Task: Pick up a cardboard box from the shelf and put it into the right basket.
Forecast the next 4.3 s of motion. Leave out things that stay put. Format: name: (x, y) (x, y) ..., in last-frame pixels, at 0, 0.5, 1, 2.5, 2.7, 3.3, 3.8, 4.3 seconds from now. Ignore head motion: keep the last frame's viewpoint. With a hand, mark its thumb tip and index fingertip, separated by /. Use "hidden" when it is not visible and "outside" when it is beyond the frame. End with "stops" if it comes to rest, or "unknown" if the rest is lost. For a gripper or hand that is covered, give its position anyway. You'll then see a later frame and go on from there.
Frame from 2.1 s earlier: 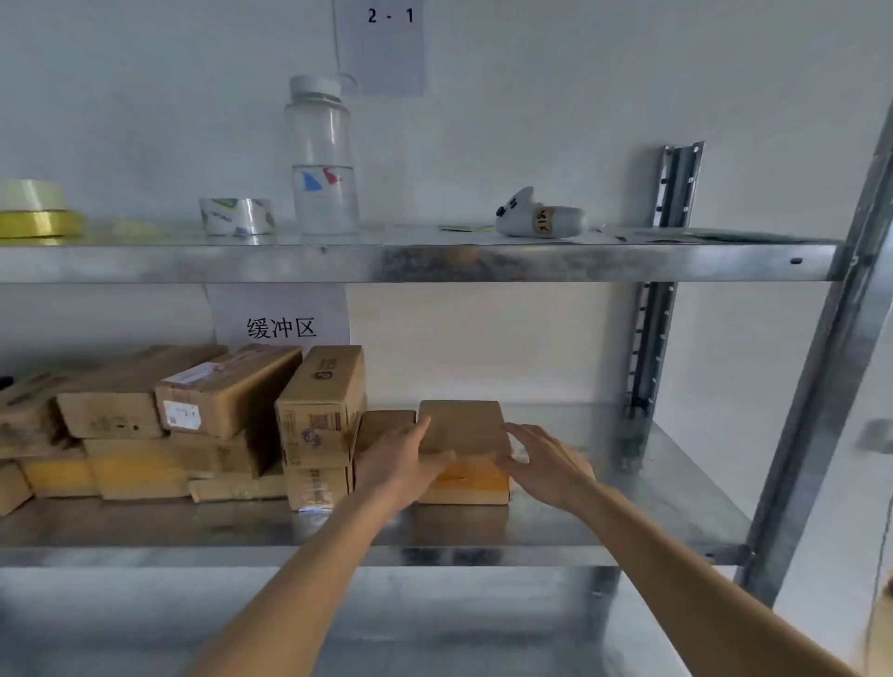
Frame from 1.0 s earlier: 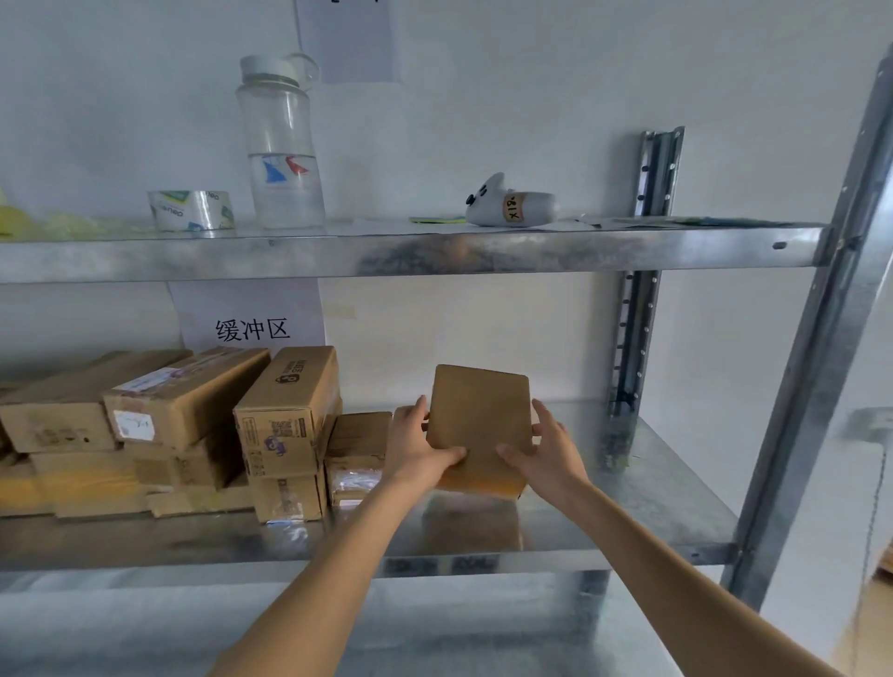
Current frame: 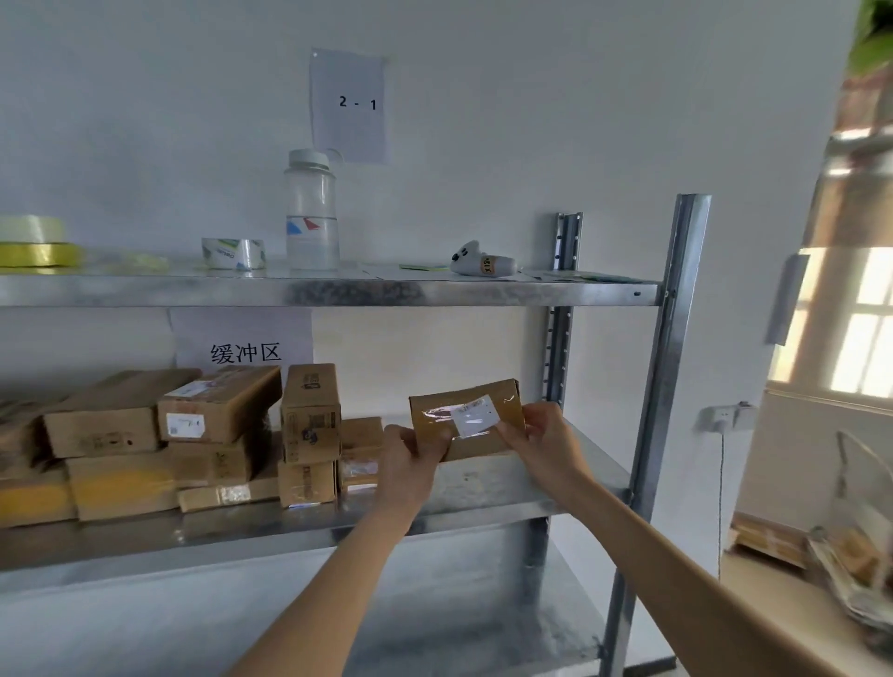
square cardboard box with yellow tape: (467, 422) (520, 443) (675, 467) hidden hidden outside outside outside
left hand: (449, 430)/(426, 434) (502, 453)/(470, 426) (653, 496)/(648, 435) unknown
right hand: (494, 422)/(517, 415) (553, 456)/(573, 432) (692, 522)/(704, 449) unknown

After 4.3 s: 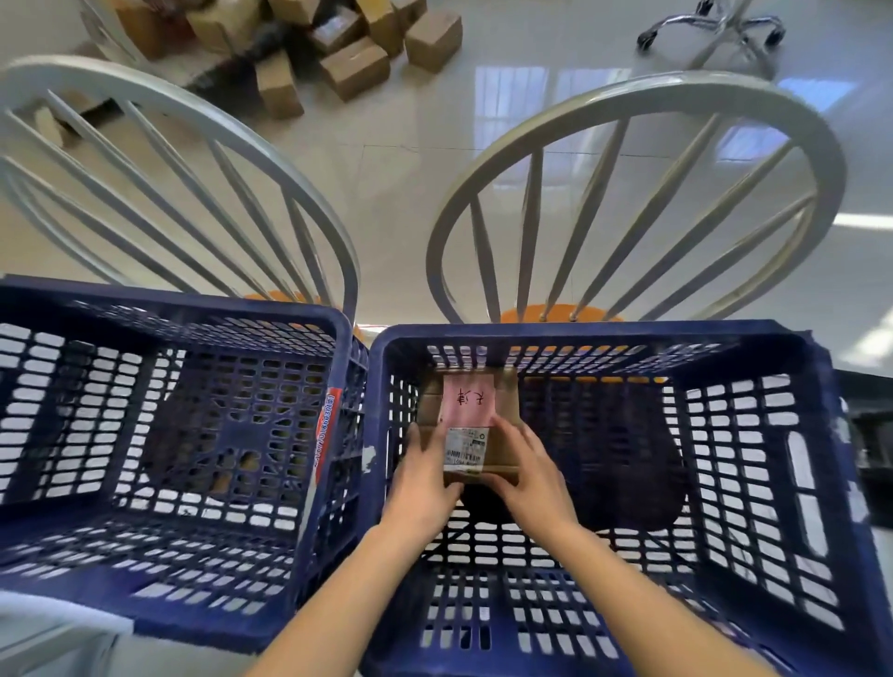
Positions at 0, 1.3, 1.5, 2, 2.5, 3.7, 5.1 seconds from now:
left hand: (458, 482)/(447, 417) (457, 482)/(427, 399) (305, 485)/(246, 348) unknown
right hand: (481, 475)/(492, 414) (506, 468)/(514, 387) (437, 437)/(451, 302) unknown

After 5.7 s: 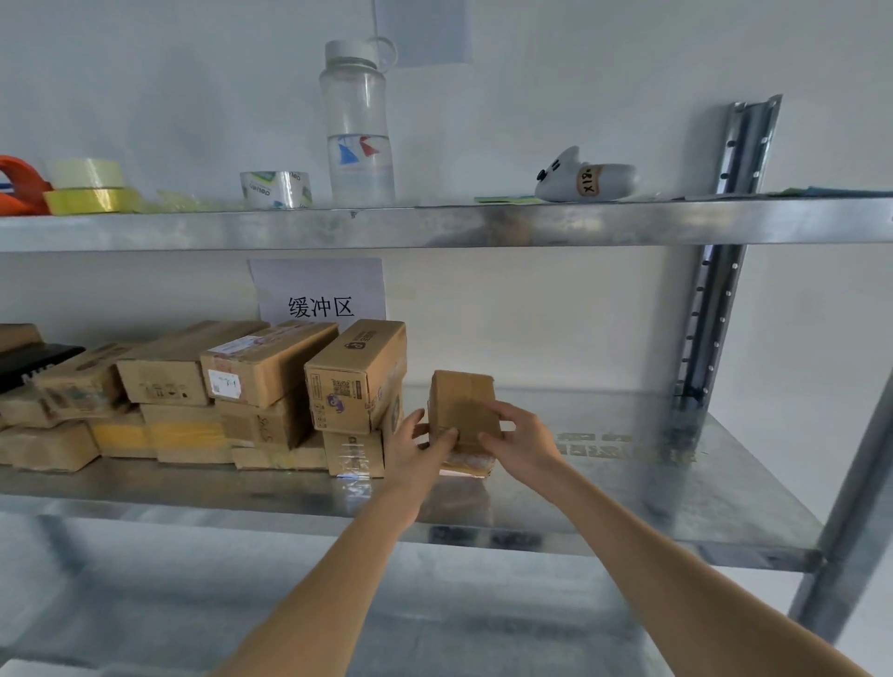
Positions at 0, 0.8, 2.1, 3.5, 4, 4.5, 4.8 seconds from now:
small cardboard box with clear tape: (463, 420) (557, 399) hidden hidden hidden hidden hidden
left hand: (454, 427)/(436, 408) (539, 421)/(530, 391) unknown
right hand: (485, 434)/(484, 401) (577, 418)/(584, 387) unknown

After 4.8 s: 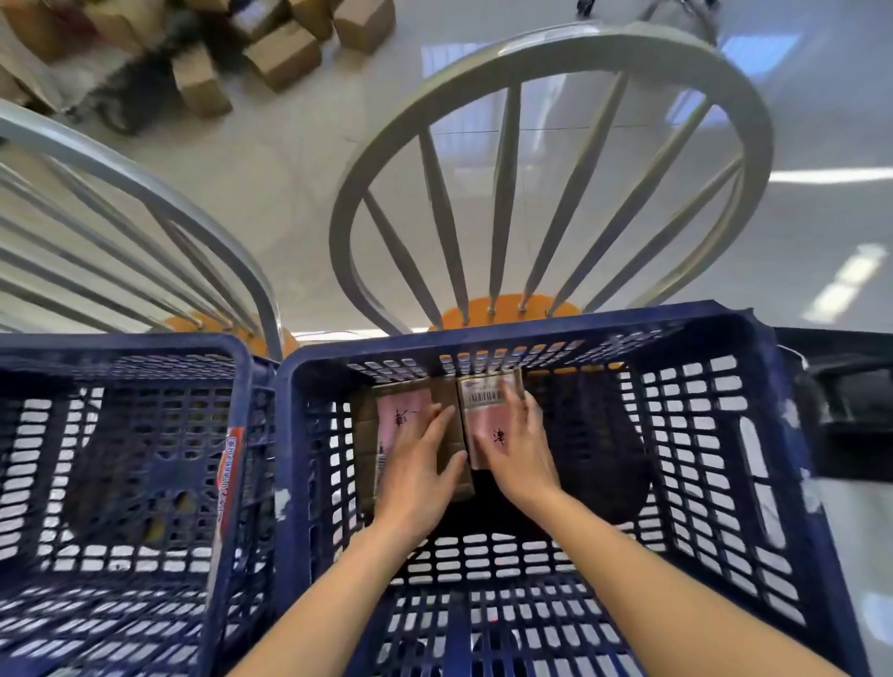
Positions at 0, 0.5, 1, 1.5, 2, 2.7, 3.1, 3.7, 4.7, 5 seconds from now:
square cardboard box with yellow tape: (400, 438) (401, 440) (400, 435) (422, 436) stops
left hand: (463, 448)/(453, 400) (481, 511)/(475, 422) (454, 501)/(463, 435) (418, 467)/(389, 397) unknown
right hand: (478, 423)/(505, 376) (516, 432)/(536, 382) (503, 450)/(517, 399) (477, 466)/(476, 397) unknown

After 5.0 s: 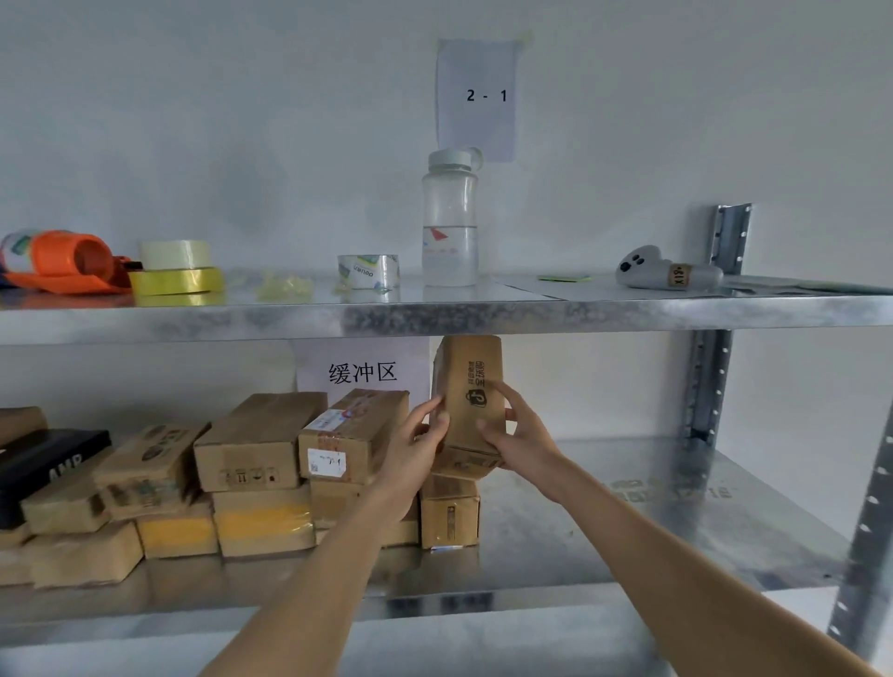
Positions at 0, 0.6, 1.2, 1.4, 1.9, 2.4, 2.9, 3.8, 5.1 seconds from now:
long printed cardboard box: (467, 405) (475, 407) (503, 406) (516, 405) (559, 405) (667, 415) outside hidden hidden
left hand: (450, 411)/(445, 393) (490, 447)/(465, 422) (501, 433)/(468, 397) (522, 432)/(488, 398) (565, 440)/(542, 400) (667, 448)/(635, 412) outside unknown
right hand: (478, 420)/(488, 380) (492, 419)/(513, 387) (556, 420)/(538, 380) (539, 411)/(544, 384) (575, 415)/(586, 389) (710, 439)/(700, 389) outside unknown

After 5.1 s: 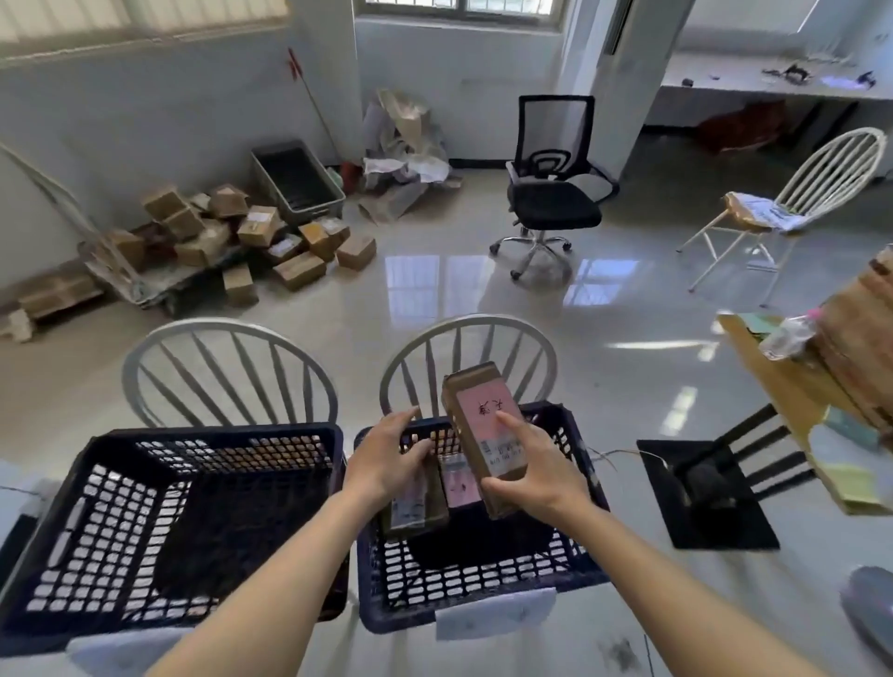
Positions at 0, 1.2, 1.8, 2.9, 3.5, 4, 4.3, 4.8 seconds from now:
long printed cardboard box: (487, 437) (532, 481) (531, 476) (534, 487) (534, 487) hidden hidden hidden
left hand: (430, 437)/(415, 403) (481, 503)/(469, 480) (482, 506)/(470, 487) (475, 501)/(462, 479) (429, 425)/(394, 392) outside unknown
right hand: (480, 480)/(498, 410) (524, 506)/(540, 464) (523, 498)/(540, 454) (523, 491)/(537, 457) (470, 423)/(472, 375) outside unknown

